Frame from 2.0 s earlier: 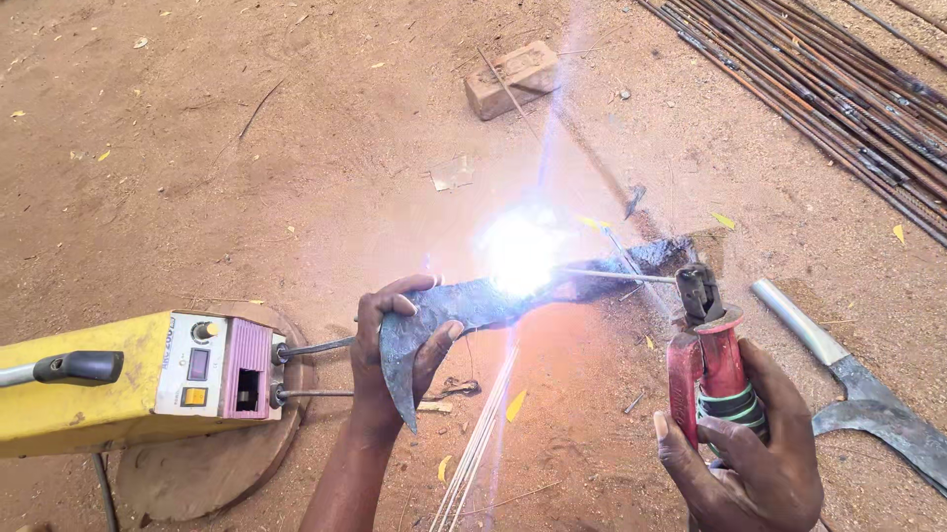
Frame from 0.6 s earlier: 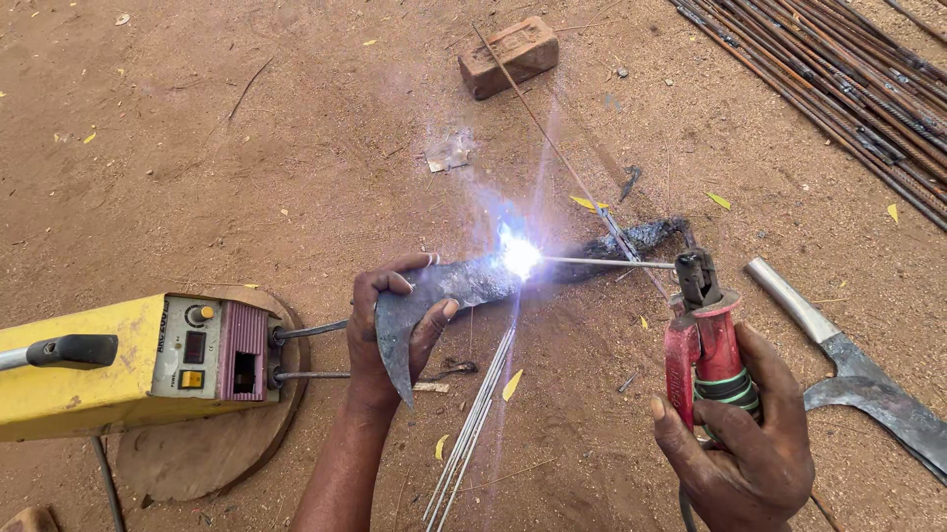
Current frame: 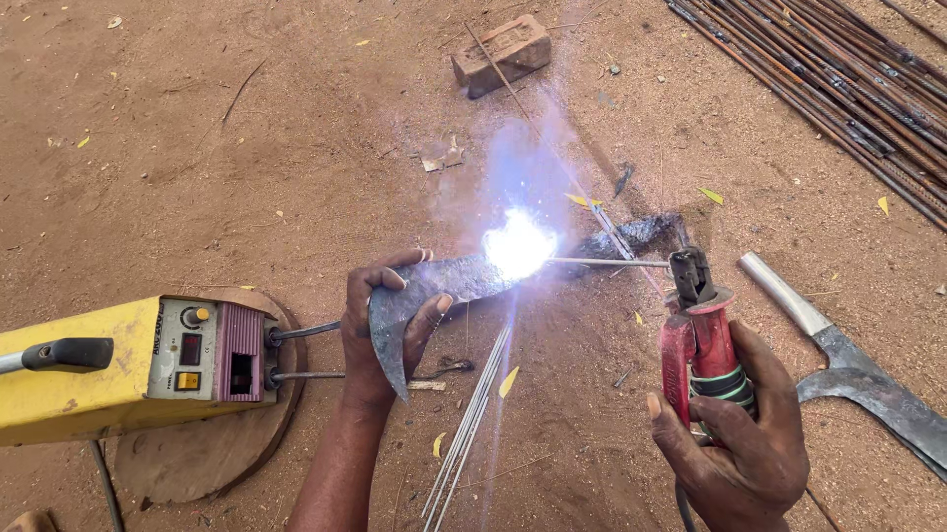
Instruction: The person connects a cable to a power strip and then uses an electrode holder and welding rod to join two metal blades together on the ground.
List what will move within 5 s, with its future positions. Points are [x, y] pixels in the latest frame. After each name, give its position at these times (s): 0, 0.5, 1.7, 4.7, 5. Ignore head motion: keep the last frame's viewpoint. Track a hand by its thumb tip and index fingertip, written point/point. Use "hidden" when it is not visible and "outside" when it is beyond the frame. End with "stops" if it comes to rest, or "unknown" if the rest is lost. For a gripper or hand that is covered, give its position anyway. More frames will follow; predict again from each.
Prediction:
curved metal billhook blade: [462, 279] [462, 279] [468, 276] outside outside
left hand: [449, 298]/[397, 280] [449, 295]/[395, 276] [452, 296]/[398, 276] outside outside

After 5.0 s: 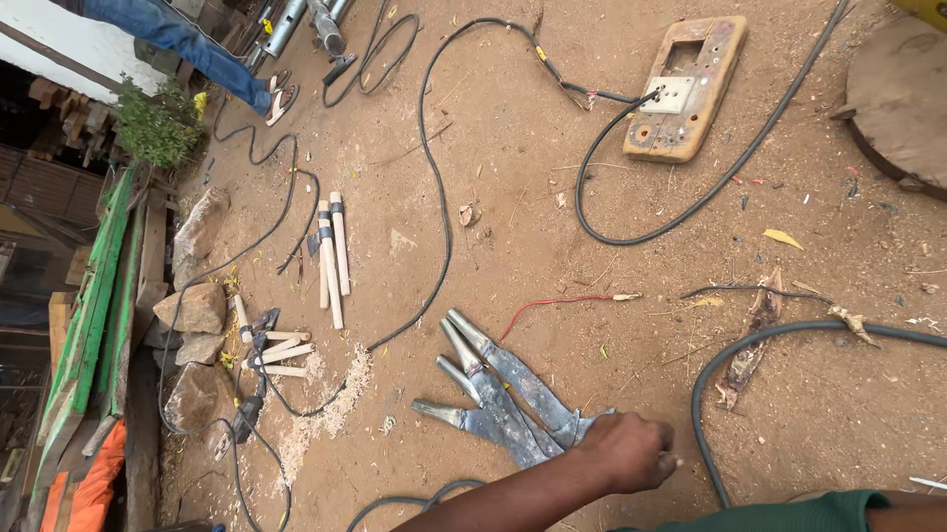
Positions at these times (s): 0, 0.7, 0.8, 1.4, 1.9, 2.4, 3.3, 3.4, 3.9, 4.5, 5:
left hand: [678, 467]/[663, 457] outside outside outside unknown

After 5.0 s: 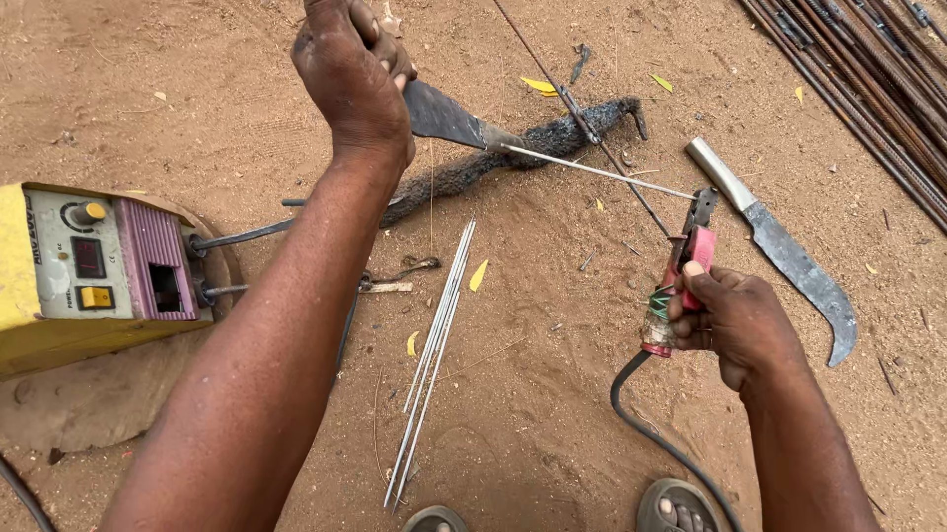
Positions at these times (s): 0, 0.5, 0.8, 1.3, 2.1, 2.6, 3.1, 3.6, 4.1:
curved metal billhook blade: [434, 114] [431, 117] [431, 116] [432, 121] [437, 126] [443, 139] [446, 138] [431, 145] [419, 146]
red electrode holder with welding rod: [684, 273] [690, 287] [681, 283] [697, 277] [738, 266] [752, 267] [753, 262] [726, 237] [700, 213]
left hand: outside/[361, 46] [338, 8]/[366, 51] [344, 5]/[373, 51] [355, 2]/[382, 51] [363, 9]/[389, 64] [373, 16]/[395, 75] [385, 23]/[403, 79] [357, 40]/[371, 98] [314, 50]/[342, 104]
right hand: [696, 271]/[676, 287] [706, 292]/[687, 301] [700, 290]/[681, 293] [717, 285]/[699, 280] [744, 279]/[733, 268] [748, 278]/[733, 276] [742, 284]/[728, 277] [700, 269]/[688, 268] [662, 259]/[661, 257]

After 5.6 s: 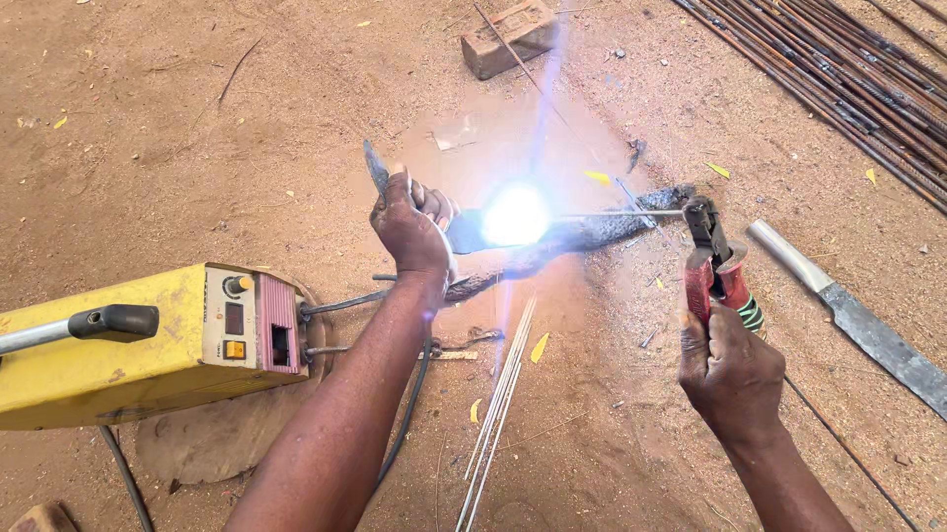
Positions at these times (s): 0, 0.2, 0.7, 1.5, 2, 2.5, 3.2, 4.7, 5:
curved metal billhook blade: [466, 231] [477, 231] [486, 227] stops
left hand: [396, 166]/[414, 201] [399, 166]/[419, 200] [407, 161]/[427, 193] [423, 156]/[439, 187] [422, 158]/[436, 191] [422, 152]/[438, 185] [418, 153]/[436, 183] stops
right hand: [684, 318]/[699, 318] [688, 314]/[702, 319] [673, 318]/[691, 321] [668, 317]/[687, 323] [670, 318]/[691, 325] [673, 322]/[691, 317] [671, 323]/[687, 326] [670, 327]/[689, 336] [670, 327]/[688, 334]

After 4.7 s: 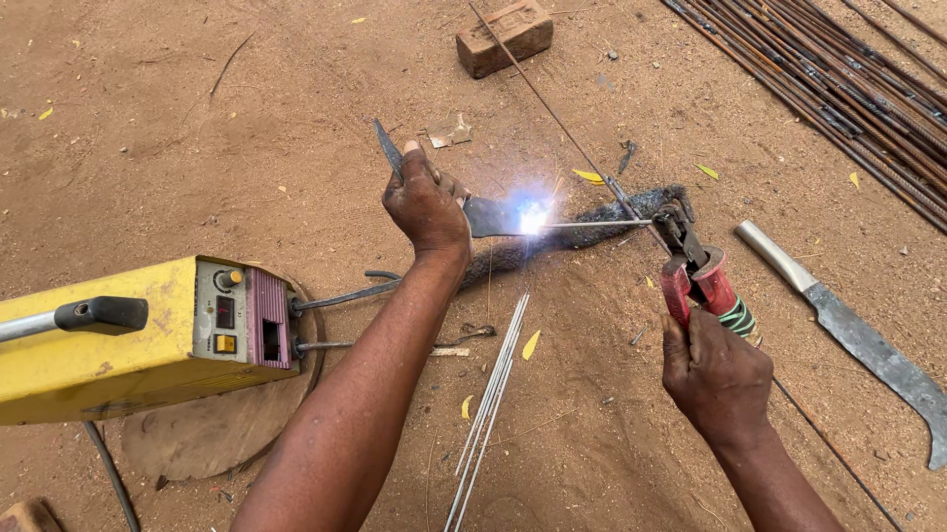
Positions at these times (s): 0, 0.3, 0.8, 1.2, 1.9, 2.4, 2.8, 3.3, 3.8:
curved metal billhook blade: [484, 217] [485, 218] [482, 217] [480, 216] [480, 216] [481, 218] [481, 217] [495, 139] [518, 349]
red electrode holder with welding rod: [700, 284] [701, 284] [699, 285] [696, 285] [695, 285] [694, 287] [696, 287] [837, 264] [852, 255]
left hand: [410, 145]/[427, 176] [411, 145]/[428, 175] [407, 144]/[426, 177] [404, 144]/[423, 176] [403, 145]/[420, 175] [403, 144]/[421, 175] [402, 144]/[422, 175] [510, 112]/[525, 154] [408, 387]/[441, 386]
right hand: [665, 322]/[684, 332] [665, 322]/[683, 329] [664, 323]/[681, 334] [663, 323]/[681, 335] [661, 325]/[682, 338] [662, 326]/[680, 335] [665, 329]/[683, 334] [790, 292]/[789, 316] [812, 260]/[805, 285]

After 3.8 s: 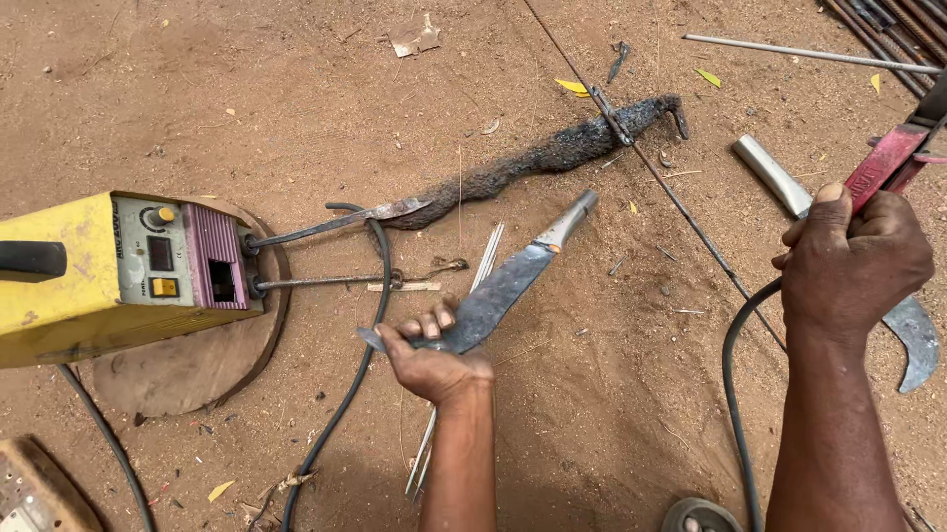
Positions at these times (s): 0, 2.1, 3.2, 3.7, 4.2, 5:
curved metal billhook blade: [496, 293] hidden [583, 352] [591, 341] [566, 308] [537, 231]
red electrode holder with welding rod: [885, 170] hidden hidden [908, 341] [891, 328] [913, 293]

